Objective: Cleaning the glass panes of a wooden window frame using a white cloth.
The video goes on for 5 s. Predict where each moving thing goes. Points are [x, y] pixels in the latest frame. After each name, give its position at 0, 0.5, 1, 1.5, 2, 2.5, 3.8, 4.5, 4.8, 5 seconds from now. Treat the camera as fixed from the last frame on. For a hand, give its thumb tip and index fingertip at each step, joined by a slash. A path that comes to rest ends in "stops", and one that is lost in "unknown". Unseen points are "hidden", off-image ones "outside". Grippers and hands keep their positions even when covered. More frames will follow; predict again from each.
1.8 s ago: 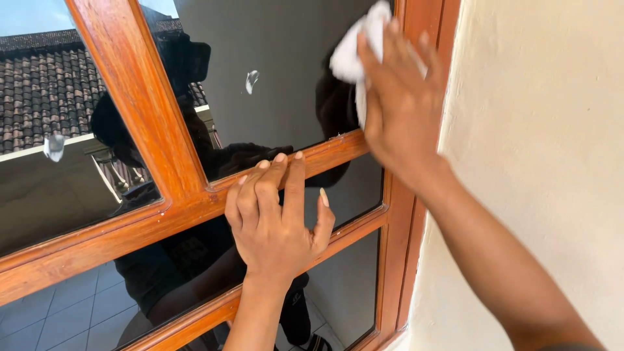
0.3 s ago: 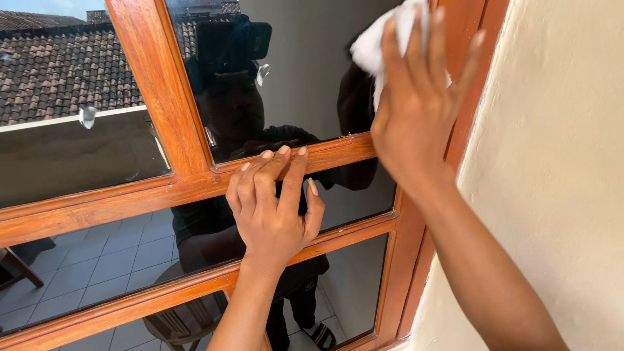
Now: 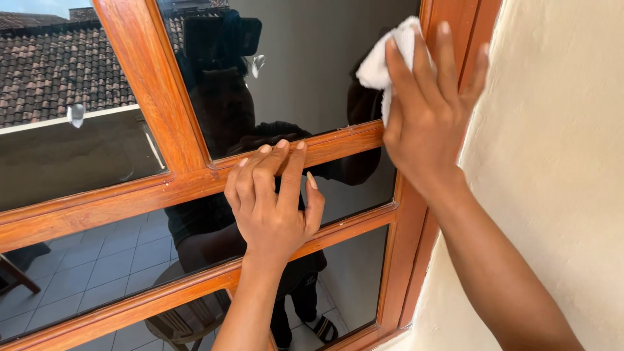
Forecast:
white cloth: [390, 60] [376, 43] [329, 126] [341, 197] [422, 59] [428, 21] [415, 105] [412, 26] [405, 118] [412, 9]
left hand: [308, 176]/[298, 145] [301, 179]/[290, 149] [288, 186]/[278, 155] [366, 233]/[343, 165] [394, 89]/[435, 53] [408, 60]/[438, 36] [408, 120]/[409, 104] [407, 63]/[419, 41] [398, 124]/[412, 103] [400, 43]/[419, 15]
right hand: [398, 84]/[382, 54] [387, 66]/[373, 30] [348, 147]/[328, 120] [370, 204]/[364, 193] [463, 75]/[470, 45] [501, 85]/[458, 62] [505, 84]/[445, 83] [498, 89]/[440, 87] stops

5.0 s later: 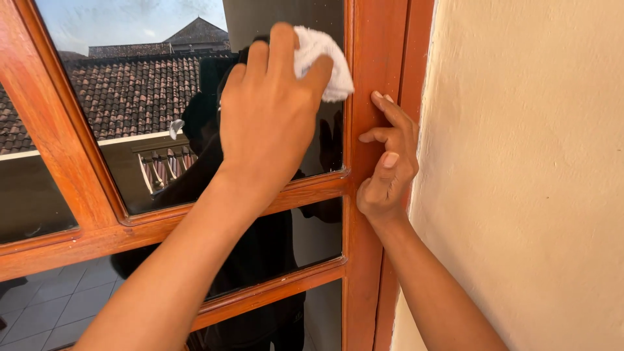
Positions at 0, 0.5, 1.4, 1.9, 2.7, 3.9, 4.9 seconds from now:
white cloth: [312, 64] [287, 179] [171, 210] [178, 165] [215, 169] [215, 187] [233, 159]
left hand: [305, 96]/[320, 70] [274, 201]/[290, 176] [205, 226]/[177, 187] [252, 211]/[206, 143] [258, 207]/[203, 151] [246, 210]/[176, 162] [252, 182]/[190, 132]
right hand: [396, 151]/[360, 142] [395, 151]/[364, 140] [289, 200]/[289, 153] [290, 203]/[288, 160] [283, 213]/[280, 166] [273, 210]/[278, 170] [275, 218]/[283, 185]

